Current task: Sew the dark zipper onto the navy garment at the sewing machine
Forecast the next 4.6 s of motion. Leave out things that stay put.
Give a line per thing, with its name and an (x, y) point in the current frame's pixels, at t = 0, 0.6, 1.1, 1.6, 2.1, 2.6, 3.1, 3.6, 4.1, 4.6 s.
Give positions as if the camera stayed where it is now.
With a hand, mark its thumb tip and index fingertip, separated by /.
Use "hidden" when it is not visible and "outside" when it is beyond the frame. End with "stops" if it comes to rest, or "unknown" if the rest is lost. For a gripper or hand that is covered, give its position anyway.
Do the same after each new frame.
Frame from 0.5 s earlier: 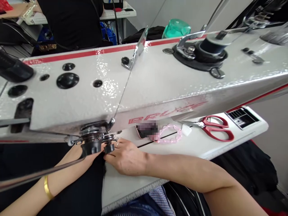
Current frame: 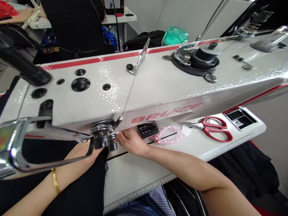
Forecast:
navy garment: (50, 168) (54, 167) (53, 166) (54, 165) (57, 162) (58, 162) (53, 165) (54, 164) (34, 175) (51, 174)
left hand: (99, 149)/(108, 144) (96, 149)/(100, 151) (97, 146)/(100, 149) (97, 146)/(102, 149) (99, 146)/(98, 151) (100, 147)/(101, 146) (100, 146)/(103, 143) (98, 147)/(101, 144) (98, 145)/(101, 143) (98, 144)/(98, 143)
right hand: (113, 130)/(116, 142) (108, 151)/(111, 149) (108, 156)/(111, 160) (106, 158)/(110, 160) (107, 156)/(111, 159) (108, 154)/(111, 158) (108, 154)/(112, 157) (111, 151)/(113, 153) (111, 152)/(112, 154) (112, 152)/(114, 157)

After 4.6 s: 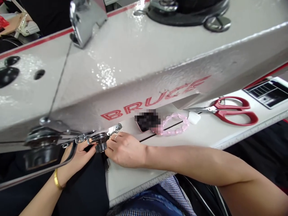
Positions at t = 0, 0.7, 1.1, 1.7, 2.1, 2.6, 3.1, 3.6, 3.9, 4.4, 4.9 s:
navy garment: (50, 177) (41, 180) (35, 186) (16, 170) outside outside outside outside outside (1, 174) outside
left hand: (96, 143)/(98, 141) (100, 146)/(104, 143) (100, 144)/(104, 146) unknown
right hand: (111, 150)/(114, 153) (109, 153)/(112, 155) (110, 152)/(113, 156) (107, 143)/(110, 144) (104, 146)/(107, 144) (100, 144)/(104, 140) (99, 172)/(98, 156) (100, 165)/(106, 161) (104, 164)/(109, 162) (105, 158)/(111, 159) (105, 156)/(110, 155)

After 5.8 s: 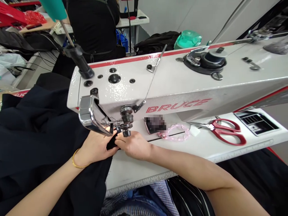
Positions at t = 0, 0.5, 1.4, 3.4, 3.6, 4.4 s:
navy garment: (45, 138) (49, 135) outside (29, 150) (27, 145) (36, 178)
left hand: (116, 144)/(117, 131) (114, 136)/(112, 129) (54, 164)/(63, 156) (40, 152)/(29, 141) (30, 144)/(22, 140) (43, 178)/(40, 161)
right hand: (119, 143)/(121, 146) (119, 138)/(118, 139) (93, 147)/(90, 145) (87, 140)/(86, 142) (81, 142)/(88, 144) (134, 179)/(117, 177)

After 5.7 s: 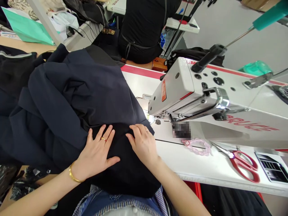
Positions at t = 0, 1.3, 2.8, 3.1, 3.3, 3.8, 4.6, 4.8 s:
navy garment: (79, 114) (80, 113) (88, 112) (89, 114) (90, 112) (90, 113) (90, 111) (88, 112)
red-handled scissors: (236, 160) (236, 160) (239, 159) hidden hidden hidden (139, 175) (137, 173)
left hand: (119, 155)/(115, 131) (130, 144)/(127, 121) (132, 127)/(131, 130) (128, 122)/(128, 127) (132, 134)/(129, 130) (129, 134)/(127, 134) (125, 131)/(122, 134) (125, 131)/(122, 135)
right hand: (130, 133)/(130, 130) (143, 134)/(140, 137) (236, 167)/(238, 161) unknown

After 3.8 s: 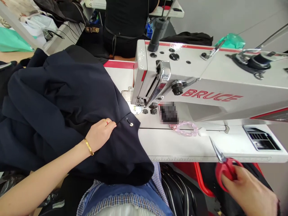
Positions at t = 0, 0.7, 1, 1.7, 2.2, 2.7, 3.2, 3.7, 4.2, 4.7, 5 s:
navy garment: (72, 111) (70, 109) (68, 110) (68, 114) (68, 114) (67, 114) (68, 113) (69, 114) (68, 115) (66, 115) (67, 113)
red-handled scissors: hidden (126, 160) (121, 159) (119, 155) (122, 157) (124, 157) (126, 157) (123, 164) (123, 162) stops
left hand: (115, 126)/(114, 127) (110, 123)/(109, 127) (110, 123)/(109, 128) (106, 138)/(107, 132) (100, 134)/(102, 135) (103, 140)/(105, 133) (102, 135)/(104, 136) (89, 141)/(93, 135) (97, 147)/(101, 144) (97, 146)/(102, 142) (98, 145)/(101, 145)

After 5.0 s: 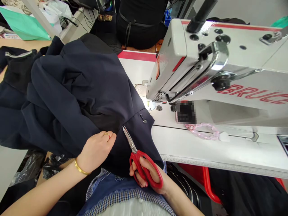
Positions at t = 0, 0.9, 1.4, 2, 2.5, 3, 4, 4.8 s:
navy garment: (82, 103) (82, 104) (82, 104) (79, 108) (74, 112) (75, 109) (91, 122) (103, 122)
red-handled scissors: (138, 157) (132, 165) (229, 163) (234, 145) (233, 142) (233, 139) (227, 159) hidden
left hand: (110, 138)/(113, 138) (108, 141)/(111, 139) (103, 143)/(109, 135) (126, 137)/(122, 114) (121, 133)/(125, 120) (126, 135)/(122, 112) (137, 157)/(135, 137) (91, 161)/(79, 146)
right hand: (140, 155)/(134, 169) (135, 162)/(129, 179) (208, 165)/(205, 162) (236, 149)/(239, 141) (233, 149)/(238, 139) (241, 137)/(237, 132) (140, 129)/(149, 114) (143, 128)/(150, 112)

